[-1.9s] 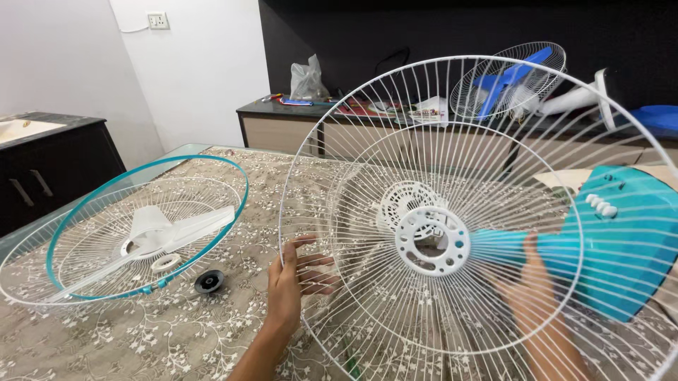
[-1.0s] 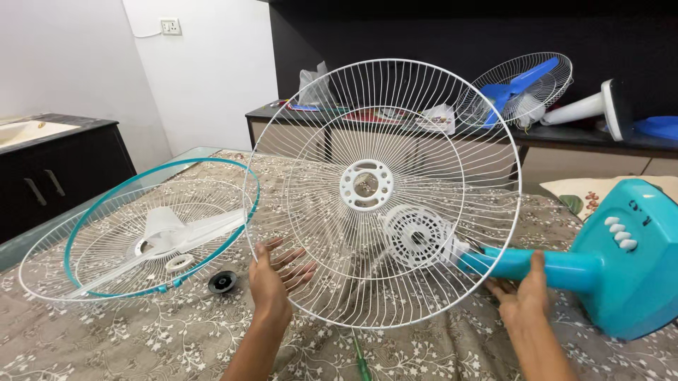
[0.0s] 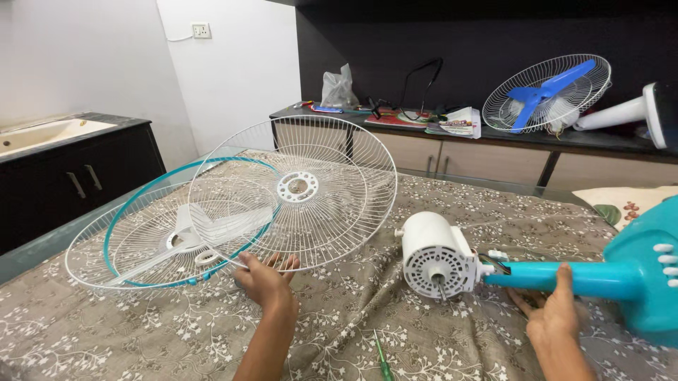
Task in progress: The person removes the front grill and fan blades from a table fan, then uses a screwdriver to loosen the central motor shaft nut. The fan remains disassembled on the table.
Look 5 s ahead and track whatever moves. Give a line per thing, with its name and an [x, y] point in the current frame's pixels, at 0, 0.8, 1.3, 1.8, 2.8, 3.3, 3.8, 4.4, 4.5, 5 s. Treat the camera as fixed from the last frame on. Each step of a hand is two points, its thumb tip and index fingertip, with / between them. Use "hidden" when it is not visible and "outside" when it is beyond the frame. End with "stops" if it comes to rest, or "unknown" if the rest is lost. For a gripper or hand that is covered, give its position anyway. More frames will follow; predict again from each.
white wire fan grille: [298, 187] [212, 218] [193, 224] stops
teal table fan body with white motor: [572, 278] [548, 280] [557, 284] [565, 283] stops
green screwdriver: [382, 362] [382, 362] [382, 362] [382, 362] [404, 378] [467, 340] [515, 321] [485, 275] stops
left hand: [241, 255]/[248, 261] [207, 250]/[200, 271] [234, 246]/[245, 255] [362, 291]/[352, 266] [399, 349]/[398, 337] [438, 305]/[440, 298] [392, 289]/[399, 243] [402, 301]/[402, 242] [402, 301]/[403, 244] [410, 286]/[411, 247]
right hand: [563, 266]/[555, 272] [569, 268]/[567, 277] [570, 270]/[572, 281] [546, 289]/[545, 296] [457, 321]/[458, 307] [433, 337]/[439, 298] [492, 304]/[491, 290] [476, 296]/[482, 247] [477, 294]/[479, 247] [472, 294]/[478, 265]

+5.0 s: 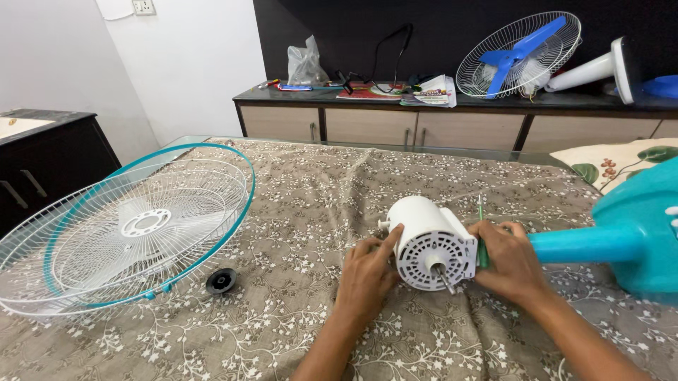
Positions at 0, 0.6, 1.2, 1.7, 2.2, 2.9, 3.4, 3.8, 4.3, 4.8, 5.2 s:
teal table fan body with white motor: [561, 246] [581, 270] [578, 258] [568, 267] [599, 261] [588, 263] [584, 260] [601, 261] [585, 260] [564, 258] [567, 259]
green screwdriver: [482, 246] [492, 238] [478, 220] [503, 188] [477, 205] [471, 204] [463, 208] [460, 207] [457, 198] [443, 193] [447, 191]
left hand: [403, 268]/[400, 226] [412, 280]/[395, 224] [435, 282]/[396, 220] [441, 291]/[399, 223] [452, 300]/[391, 215] [439, 289]/[386, 214] [438, 286]/[387, 215] [441, 292]/[391, 215] [438, 286]/[391, 214] stops
right hand: [467, 268]/[471, 237] [463, 288]/[466, 240] [457, 271]/[461, 213] [500, 195]/[489, 199] [459, 213]/[457, 214] [460, 206]/[455, 214] [446, 218]/[448, 214] [445, 224]/[441, 215] [437, 214]/[439, 157] [420, 204]/[415, 160] [426, 202]/[436, 169]

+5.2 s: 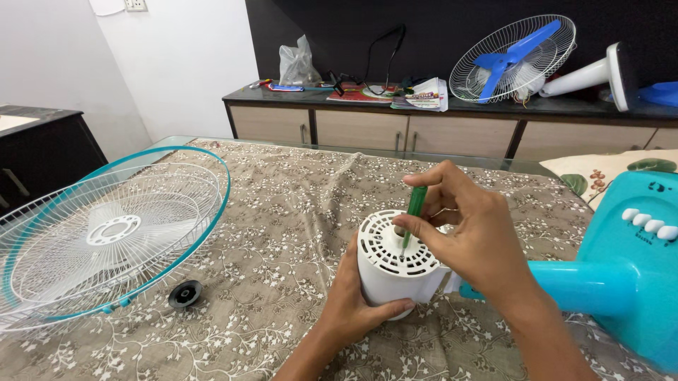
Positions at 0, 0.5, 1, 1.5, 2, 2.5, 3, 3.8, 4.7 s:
right hand: [395, 222]/[406, 186] [401, 234]/[400, 199] [396, 226]/[396, 179] [411, 212]/[428, 186] [418, 212]/[421, 190] [413, 196]/[428, 188] [412, 205]/[414, 187] [411, 195]/[435, 173] [400, 203]/[416, 178]

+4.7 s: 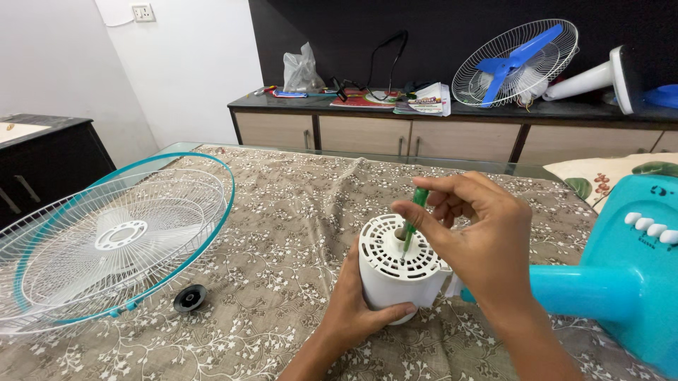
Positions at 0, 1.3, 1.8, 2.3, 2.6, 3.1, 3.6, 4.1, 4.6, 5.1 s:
teal table fan body with white motor: [551, 290] [550, 289] [554, 290] [559, 289] [549, 289] [562, 288] [565, 288] [548, 288] stops
right hand: [400, 208]/[416, 184] [398, 209]/[407, 181] [411, 207]/[424, 191] [410, 211]/[409, 190] [405, 202]/[418, 186] [417, 212]/[419, 187] [421, 203]/[427, 196] [403, 202]/[422, 193] [410, 208]/[412, 189] [401, 202]/[420, 194]

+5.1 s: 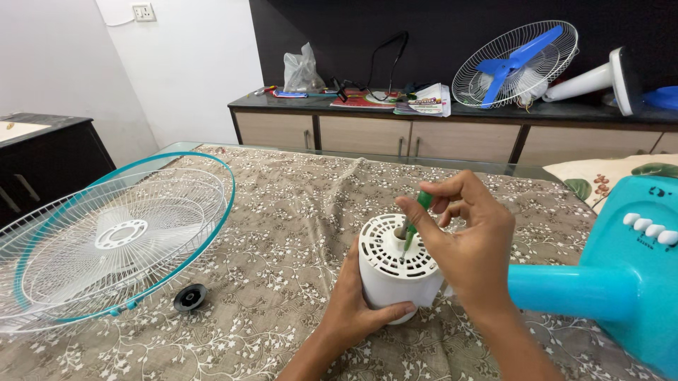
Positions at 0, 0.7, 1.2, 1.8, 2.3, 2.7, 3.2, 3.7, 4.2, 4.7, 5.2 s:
teal table fan body with white motor: [547, 289] [552, 290] [546, 290] [546, 291] [537, 289] [529, 286] [537, 286] [533, 285] [523, 281] [515, 278] [514, 277]
green screwdriver: [414, 222] [414, 217] [415, 222] [405, 222] [406, 224] [408, 220] [413, 221] [416, 222] [416, 222] [412, 220] [407, 208]
left hand: [411, 310]/[367, 232] [411, 309]/[369, 232] [411, 309]/[367, 232] [412, 310]/[365, 231] [410, 309]/[369, 233] [406, 310]/[362, 232] [407, 309]/[367, 234] [406, 307]/[367, 236] [401, 302]/[366, 237] [399, 300]/[364, 241] [395, 299]/[361, 240]
right hand: [401, 203]/[420, 195] [422, 200]/[421, 185] [405, 201]/[424, 195] [405, 204]/[405, 191] [392, 208]/[404, 192] [398, 204]/[416, 186] [413, 206]/[415, 190] [403, 205]/[416, 193] [410, 204]/[410, 192] [393, 204]/[404, 199] [392, 208]/[395, 200]

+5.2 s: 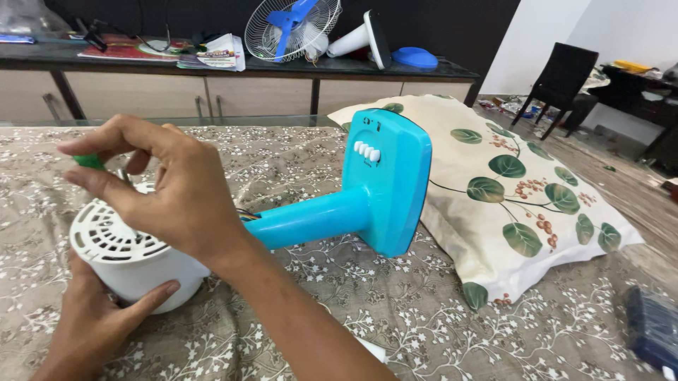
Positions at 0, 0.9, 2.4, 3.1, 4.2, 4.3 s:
teal table fan body with white motor: [291, 223] [286, 224] [299, 227] [305, 226] stops
green screwdriver: [104, 180] [86, 167] [118, 200] [111, 195] stops
left hand: [169, 286]/[107, 231] [165, 288]/[100, 222] [174, 293]/[104, 225] [174, 296]/[90, 221] stops
right hand: [73, 183]/[78, 172] [75, 182]/[84, 162] [77, 178]/[111, 160] [102, 169]/[108, 145] [107, 173]/[108, 156] [113, 163]/[104, 148]

